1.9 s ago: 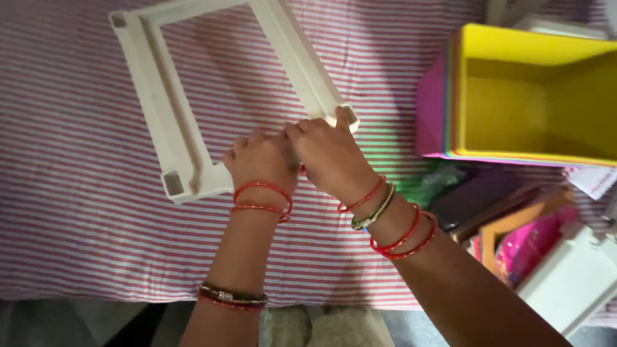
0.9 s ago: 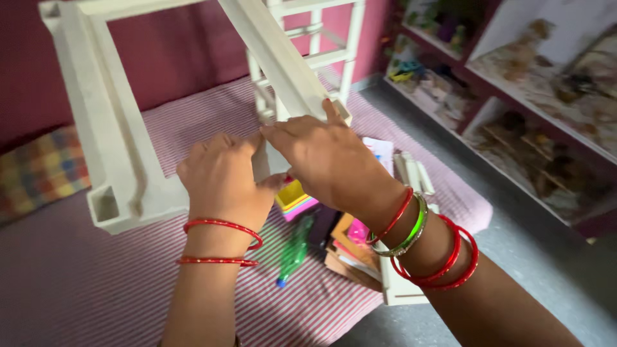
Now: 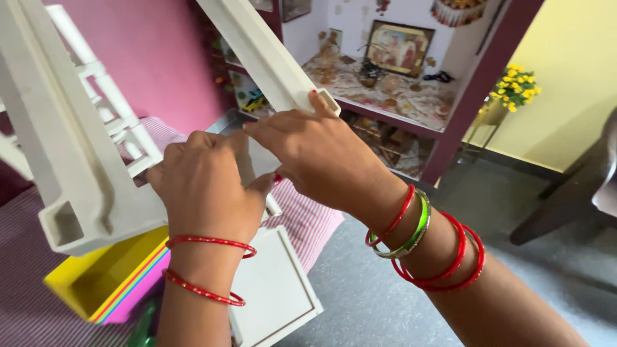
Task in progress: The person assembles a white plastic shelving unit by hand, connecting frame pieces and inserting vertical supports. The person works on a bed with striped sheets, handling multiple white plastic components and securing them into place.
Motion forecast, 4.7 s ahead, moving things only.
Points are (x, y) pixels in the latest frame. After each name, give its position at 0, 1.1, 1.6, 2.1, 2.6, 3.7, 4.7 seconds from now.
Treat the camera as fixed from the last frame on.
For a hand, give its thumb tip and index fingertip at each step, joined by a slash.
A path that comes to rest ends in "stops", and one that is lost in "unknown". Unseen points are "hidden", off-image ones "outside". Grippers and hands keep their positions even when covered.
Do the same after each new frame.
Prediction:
white plastic rectangular shelf frame: (154, 77) outside outside outside outside outside outside
left hand: (268, 182)/(242, 149) (284, 66)/(273, 33) (262, 48)/(244, 26) (218, 34)/(194, 9) (177, 25)/(148, 2) outside outside
right hand: (277, 156)/(248, 124) (293, 57)/(276, 27) (271, 32)/(252, 6) (230, 16)/outside (183, 7)/outside outside outside

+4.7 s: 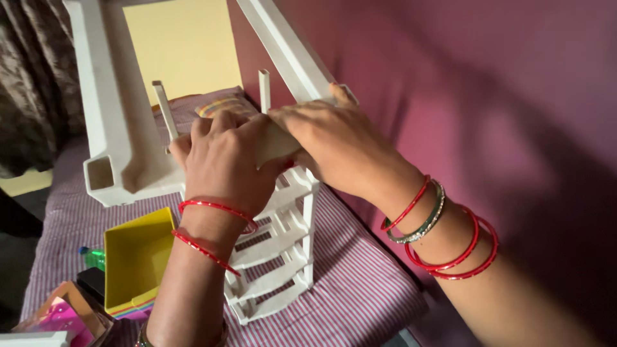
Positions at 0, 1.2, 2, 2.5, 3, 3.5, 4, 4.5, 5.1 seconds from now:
white plastic rectangular shelf frame: (198, 72) (265, 120) (281, 128) (290, 123) (294, 120) (297, 127) (302, 120) (303, 130) (313, 118)
left hand: (286, 159)/(273, 123) (316, 184)/(292, 155) (394, 178)/(368, 121) (383, 171)/(386, 133) (392, 173)/(361, 126) (405, 170)/(349, 152) (402, 176)/(351, 150) (391, 192)/(344, 160) (415, 166)/(371, 130)
right hand: (300, 144)/(270, 113) (324, 177)/(308, 151) (385, 204)/(371, 161) (381, 209)/(383, 197) (383, 207)/(373, 186) (383, 207)/(373, 185) (387, 203)/(377, 183) (392, 201)/(378, 172) (383, 199)/(375, 178)

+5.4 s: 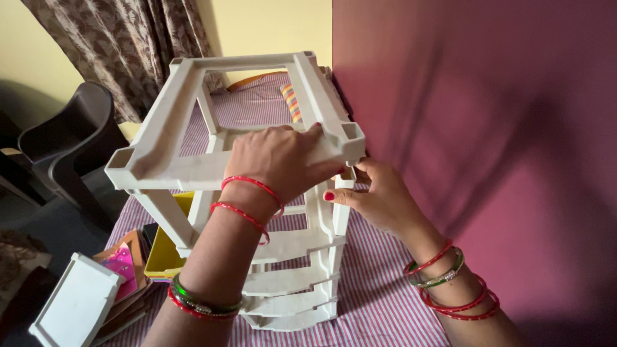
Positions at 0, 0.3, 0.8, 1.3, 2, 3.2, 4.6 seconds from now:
white plastic rectangular shelf frame: (241, 108) (238, 110) (214, 111) (211, 124) (223, 129) (222, 147) (219, 144)
left hand: (348, 174)/(316, 134) (343, 168)/(315, 134) (336, 164)/(334, 117) (345, 143)/(331, 109) (356, 136)/(346, 125) (349, 145)/(348, 135) (346, 138)/(335, 128)
right hand: (328, 195)/(333, 176) (329, 187)/(331, 173) (326, 176)/(325, 151) (326, 166)/(326, 150) (324, 176)/(329, 148) (339, 170)/(325, 159) (336, 164)/(331, 152)

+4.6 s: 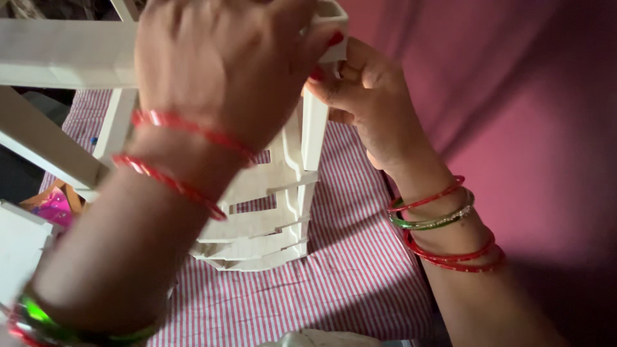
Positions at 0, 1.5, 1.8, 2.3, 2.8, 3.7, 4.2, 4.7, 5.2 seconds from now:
white plastic rectangular shelf frame: (106, 14) outside outside (186, 3) (173, 15) (208, 31) (224, 32) (228, 28) (235, 30)
left hand: (321, 29)/(308, 13) (333, 106)/(325, 80) (338, 107)/(329, 91) (336, 117)/(332, 101) (321, 131)/(326, 115) (326, 139)/(326, 118) (165, 141)/(151, 123) (106, 124)/(62, 92) (105, 112)/(85, 89)
right hand: (312, 79)/(307, 61) (330, 84)/(333, 20) (328, 88)/(334, 27) (348, 89)/(342, 40) (287, 123)/(310, 41) (240, 141)/(261, 65) (128, 124)/(178, 55) (39, 104)/outside (71, 101)/(20, 54)

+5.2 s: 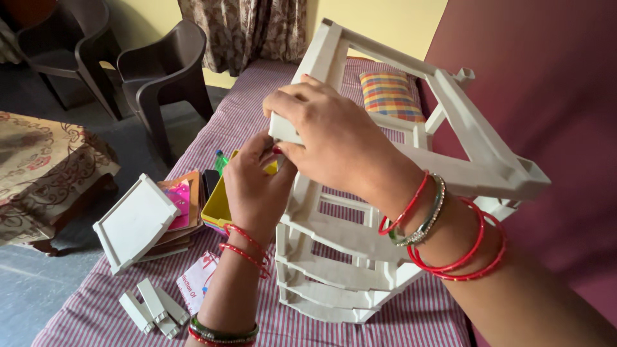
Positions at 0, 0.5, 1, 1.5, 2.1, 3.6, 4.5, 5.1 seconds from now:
white plastic rectangular shelf frame: (393, 106) (388, 108) (392, 104) (399, 101) (390, 101) (402, 126) stops
left hand: (290, 151)/(280, 132) (288, 151)/(279, 127) (289, 154)/(277, 125) (290, 153)/(287, 135) (287, 233)/(280, 204) (276, 227)/(268, 223) (280, 233)/(277, 214) (275, 225)/(271, 214)
right hand: (285, 143)/(270, 108) (281, 144)/(270, 109) (276, 151)/(270, 109) (283, 150)/(272, 108) (278, 153)/(268, 112) (265, 216)/(266, 198) (274, 250)/(276, 241) (262, 212)/(271, 185)

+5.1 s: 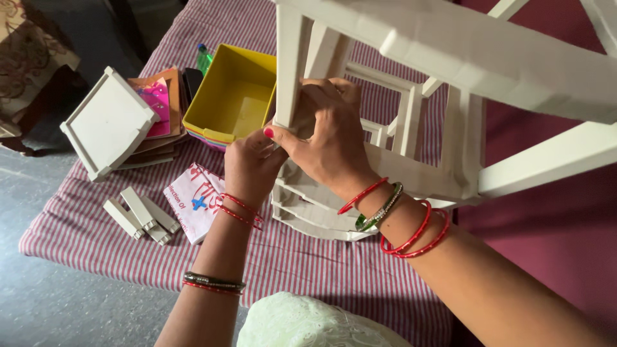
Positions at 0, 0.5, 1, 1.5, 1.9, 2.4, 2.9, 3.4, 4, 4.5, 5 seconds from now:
white plastic rectangular shelf frame: (472, 24) (472, 24) (472, 24) (472, 24) outside outside outside outside outside outside outside
left hand: (287, 147)/(283, 135) (288, 145)/(286, 116) (290, 147)/(279, 119) (394, 128)/(385, 118) (592, 122)/outside (559, 47)/(612, 5) (546, 56)/(608, 16) (544, 65)/outside (566, 82)/outside (560, 107)/outside outside
right hand: (273, 131)/(284, 99) (274, 131)/(291, 91) (274, 134)/(285, 92) (407, 97)/(417, 65) outside (616, 73)/outside (614, 79)/outside (536, 107)/outside (532, 103)/(578, 70) (609, 111)/(602, 25) outside

